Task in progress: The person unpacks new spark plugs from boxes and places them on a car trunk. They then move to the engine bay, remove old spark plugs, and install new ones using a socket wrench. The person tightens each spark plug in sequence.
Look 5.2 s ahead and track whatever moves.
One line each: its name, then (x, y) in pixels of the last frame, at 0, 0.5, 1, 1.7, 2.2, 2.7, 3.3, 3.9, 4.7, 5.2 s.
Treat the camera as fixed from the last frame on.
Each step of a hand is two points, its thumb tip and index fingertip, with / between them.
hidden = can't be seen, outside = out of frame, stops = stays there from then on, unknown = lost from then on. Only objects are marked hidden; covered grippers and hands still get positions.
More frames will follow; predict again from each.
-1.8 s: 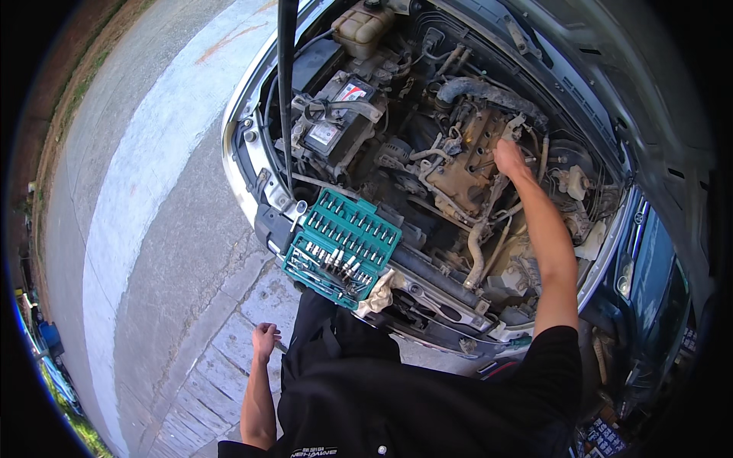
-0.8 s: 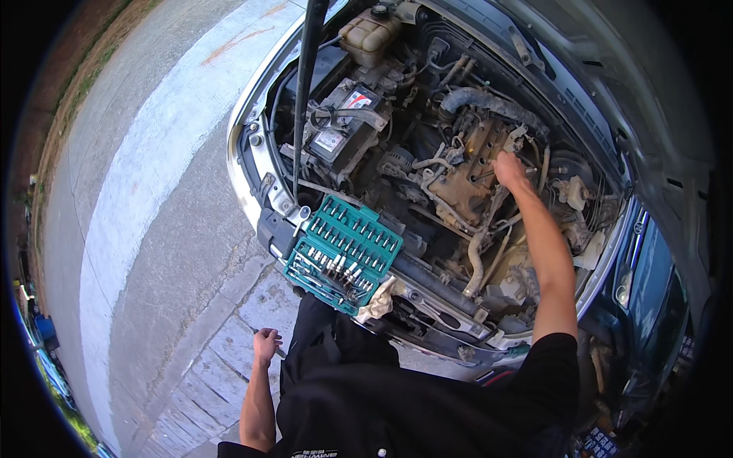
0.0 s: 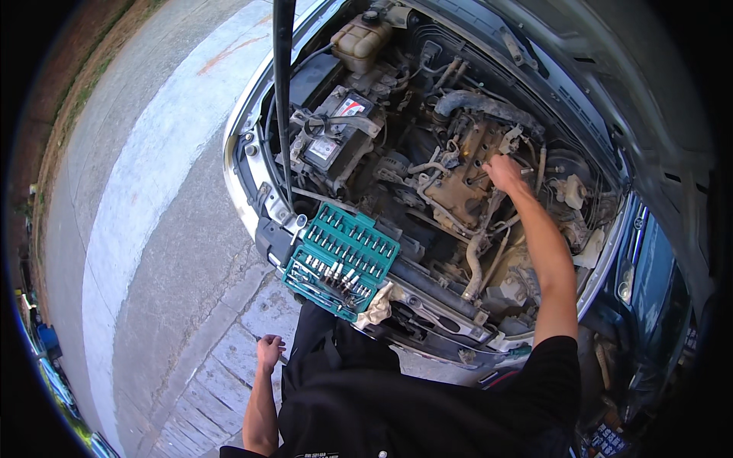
long spark plug socket extension: (482, 169) (482, 169) (482, 169) (482, 172) (484, 173) (481, 172) (502, 159) (492, 156) (490, 147) (491, 147)
right hand: (487, 165)/(495, 169) (487, 167)/(496, 168) (488, 167)/(495, 168) (488, 170)/(494, 170) (491, 169)/(500, 172) (489, 168)/(497, 167) (521, 144)/(535, 145) (509, 146)/(517, 144) (495, 146)/(500, 145) (496, 145)/(502, 145)

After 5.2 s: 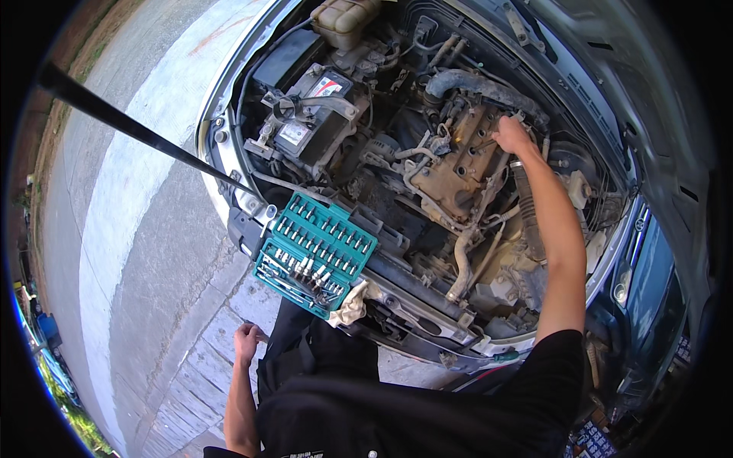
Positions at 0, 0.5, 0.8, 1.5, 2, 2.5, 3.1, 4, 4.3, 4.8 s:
long spark plug socket extension: (488, 134) (488, 136) (488, 136) (487, 134) (486, 134) (488, 133) (487, 133) (488, 137) (486, 136) (506, 127)
right hand: (494, 132)/(501, 132) (493, 135)/(503, 135) (495, 134)/(504, 135) (492, 134)/(501, 134) (492, 134)/(501, 133) (491, 135)/(500, 134) (491, 133)/(502, 134) (490, 136)/(502, 137) (491, 139)/(499, 135) (529, 113)/(539, 114)

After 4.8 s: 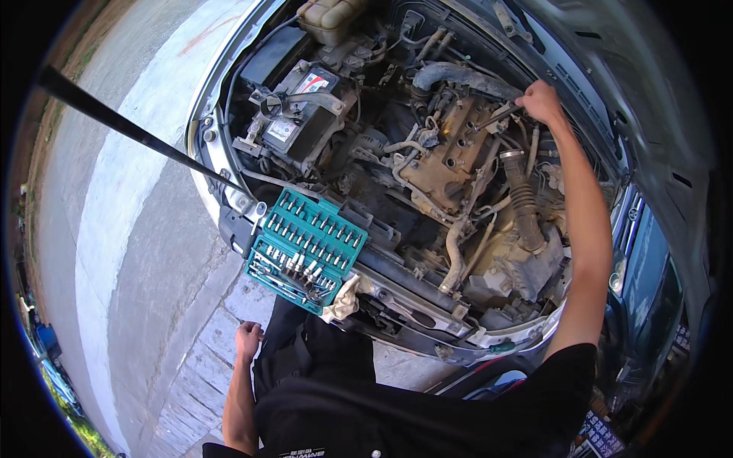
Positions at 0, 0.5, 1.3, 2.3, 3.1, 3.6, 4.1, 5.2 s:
right hand: (518, 103)/(527, 104) (514, 109)/(523, 106) (497, 110)/(501, 108) (491, 108)/(499, 108) stops

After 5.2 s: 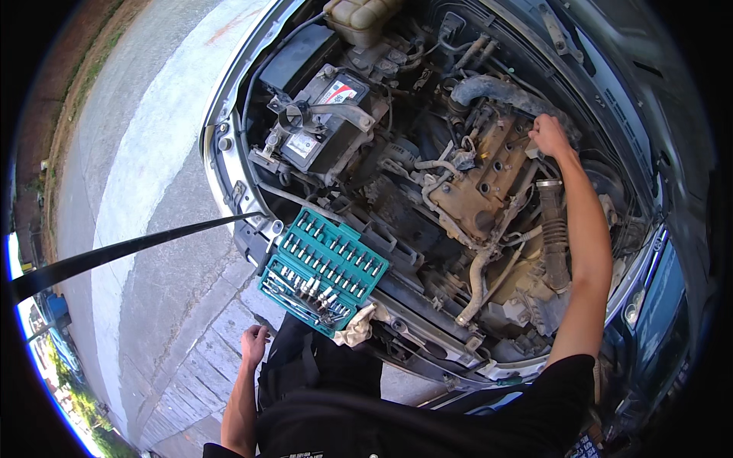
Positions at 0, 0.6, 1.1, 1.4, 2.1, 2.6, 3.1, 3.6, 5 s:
long spark plug socket extension: (526, 135) (529, 138) (526, 137) (527, 139) (557, 117) (555, 122) (545, 121) (535, 120) (538, 119)
right hand: (531, 132)/(538, 130) (532, 132)/(540, 140) (533, 135)/(541, 138) (531, 130)/(538, 137) (582, 98)/(584, 105) (580, 105)/(584, 115) (566, 108)/(574, 108) (544, 109)/(550, 110) (544, 110)/(550, 113)

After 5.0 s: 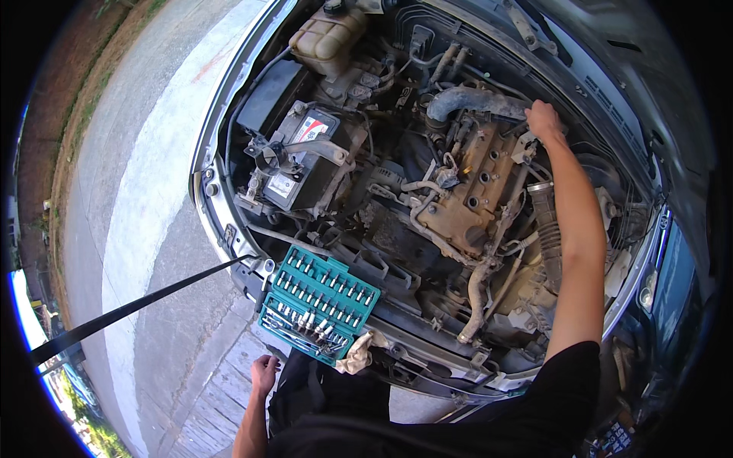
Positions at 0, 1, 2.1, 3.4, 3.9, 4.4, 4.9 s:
ratchet wrench with black grip: (413, 365) (413, 365) (413, 365) (413, 365) (413, 365) (413, 365) (401, 355)
slim dark-handled tool: (276, 354) (276, 354) (277, 355) (276, 353) (270, 355) (254, 333) (276, 338)
left hand: (274, 357)/(277, 362) (276, 360)/(280, 365) (279, 362)/(283, 368) (277, 358)/(281, 364) (280, 358)/(284, 364) (250, 321)/(248, 316) (278, 338)/(278, 331)
right hand: (526, 111)/(533, 113) (524, 113)/(533, 111) (525, 114)/(534, 112) (533, 111)/(543, 114) (537, 102)/(542, 116) (459, 263)/(463, 265) (416, 354)/(420, 343)

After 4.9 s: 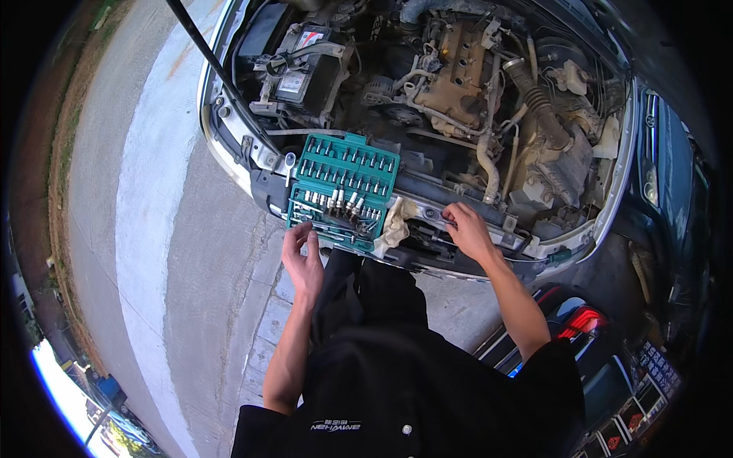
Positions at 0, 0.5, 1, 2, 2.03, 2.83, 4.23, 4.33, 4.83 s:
ratchet wrench with black grip: (435, 226) (456, 230) (514, 137) (506, 16) (506, 15) (508, 11) (488, 31) (504, 25) (487, 27)
left hand: (309, 231)/(308, 225) (358, 232)/(359, 228) (430, 188)/(427, 186) (475, 51)/(473, 52) (478, 44)/(476, 45) (495, 4)/(482, 11) (491, 7)/(486, 19) (493, 7)/(490, 23) (494, 2)/(488, 16)
right hand: (448, 227)/(449, 213) (460, 218)/(446, 222) (516, 109)/(499, 118) (495, 6)/(498, 21) (494, 6)/(497, 22) (499, 17)/(510, 26) (484, 20)/(482, 25) (498, 28)/(499, 36) (480, 20)/(477, 22)

